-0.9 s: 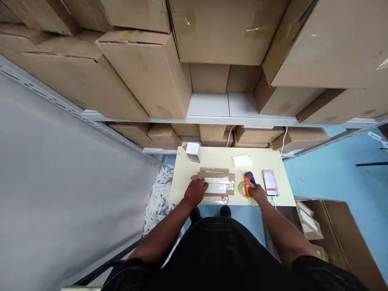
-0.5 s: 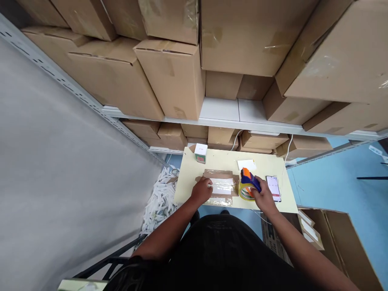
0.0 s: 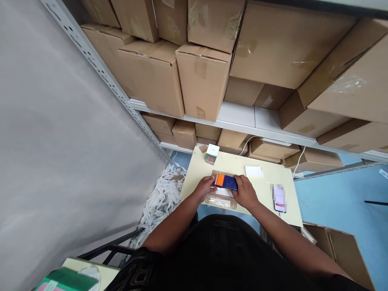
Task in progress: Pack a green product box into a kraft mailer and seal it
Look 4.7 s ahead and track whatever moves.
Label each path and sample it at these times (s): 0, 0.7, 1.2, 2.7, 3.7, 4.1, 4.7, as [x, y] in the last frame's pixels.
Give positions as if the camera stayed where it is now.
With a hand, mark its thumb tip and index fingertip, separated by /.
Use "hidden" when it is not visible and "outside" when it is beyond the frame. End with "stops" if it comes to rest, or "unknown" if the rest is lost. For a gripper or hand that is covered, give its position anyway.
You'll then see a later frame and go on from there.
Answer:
kraft cardboard mailer box: [222, 195] [221, 194] [221, 194] [236, 187] [238, 187] stops
orange and blue tape dispenser: [226, 182] [224, 184] [231, 187] [244, 187] [261, 200] [259, 198] [256, 193]
left hand: [217, 176]/[217, 180] [212, 180]/[214, 183] [204, 182]/[207, 185] [222, 198]/[225, 175] [218, 198]/[223, 174] [222, 189]/[222, 174] [221, 186]/[219, 180]
right hand: [235, 189]/[232, 177] [232, 191]/[229, 178] [240, 194]/[235, 181] [254, 195]/[249, 181] [261, 201]/[258, 195] [263, 200]/[265, 198] [254, 197]/[252, 191]

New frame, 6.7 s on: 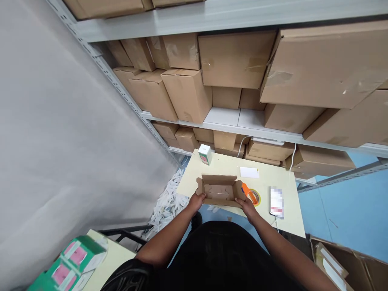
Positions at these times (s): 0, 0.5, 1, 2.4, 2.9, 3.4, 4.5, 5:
kraft cardboard mailer box: [210, 196] [203, 206] [121, 264] outside outside outside [133, 280] [202, 200]
crumpled white packing paper: hidden hidden outside outside outside outside outside [198, 196]

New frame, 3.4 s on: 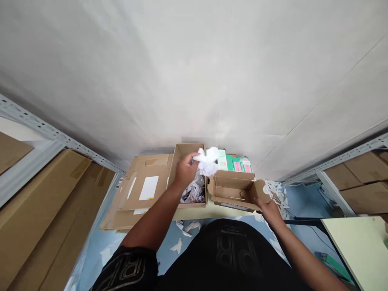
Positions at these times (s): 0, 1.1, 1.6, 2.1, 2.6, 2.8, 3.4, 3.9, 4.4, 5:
kraft cardboard mailer box: [235, 192] [323, 239] outside outside outside outside outside outside outside outside
crumpled white packing paper: [207, 161] [339, 246] outside outside outside outside outside outside hidden hidden
left hand: [197, 160]/[199, 155] [333, 241]/[331, 237] [387, 251]/[386, 250] outside outside outside outside outside outside outside
right hand: [256, 198]/[256, 198] [348, 263]/[339, 260] outside outside unknown

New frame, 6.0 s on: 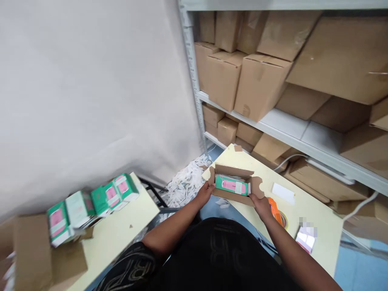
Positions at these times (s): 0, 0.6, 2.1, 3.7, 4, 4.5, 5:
kraft cardboard mailer box: [233, 185] [138, 249] outside [210, 211] [230, 194] [230, 183] [230, 180]
green product box: [232, 186] [140, 247] outside [210, 215] [230, 199] [229, 185] hidden
crumpled white packing paper: hidden hidden outside [203, 202] [226, 188] [230, 178] [231, 175]
left hand: [215, 184]/[215, 183] [109, 277]/[115, 256] outside [188, 210]/[186, 195] [216, 195]/[218, 177] [222, 180]/[226, 173] [227, 164]/[231, 160]
right hand: [250, 193]/[252, 193] [168, 230]/[174, 227] outside [232, 220]/[233, 207] [245, 206]/[250, 194] [228, 208]/[242, 190] [237, 191]/[245, 191]

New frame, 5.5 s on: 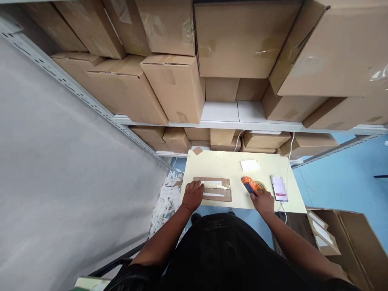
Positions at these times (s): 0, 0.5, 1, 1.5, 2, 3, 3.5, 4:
kraft cardboard mailer box: [213, 189] [213, 192] [208, 196] [209, 195] [209, 195] [214, 189] stops
orange and blue tape dispenser: [253, 188] [251, 182] [213, 188] [217, 187] [218, 188] [249, 191] [254, 197] [248, 184]
left hand: [202, 190]/[206, 186] [201, 187]/[203, 185] [196, 182]/[198, 187] [182, 188]/[186, 187] [192, 191]/[190, 181] [210, 202]/[204, 179] [206, 195]/[204, 179] [199, 185]/[199, 183]
right hand: [253, 194]/[255, 190] [251, 185]/[253, 193] [209, 188]/[218, 194] [211, 185]/[222, 191] [213, 186]/[223, 192] [245, 187]/[256, 191] [252, 188]/[258, 199] [246, 188]/[248, 185]

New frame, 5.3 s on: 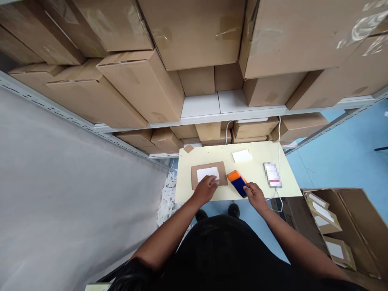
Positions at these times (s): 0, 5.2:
orange and blue tape dispenser: [239, 184] [228, 177]
left hand: [217, 182]/[218, 180] [204, 193]/[211, 178]
right hand: [244, 185]/[244, 190] [230, 173]/[226, 177]

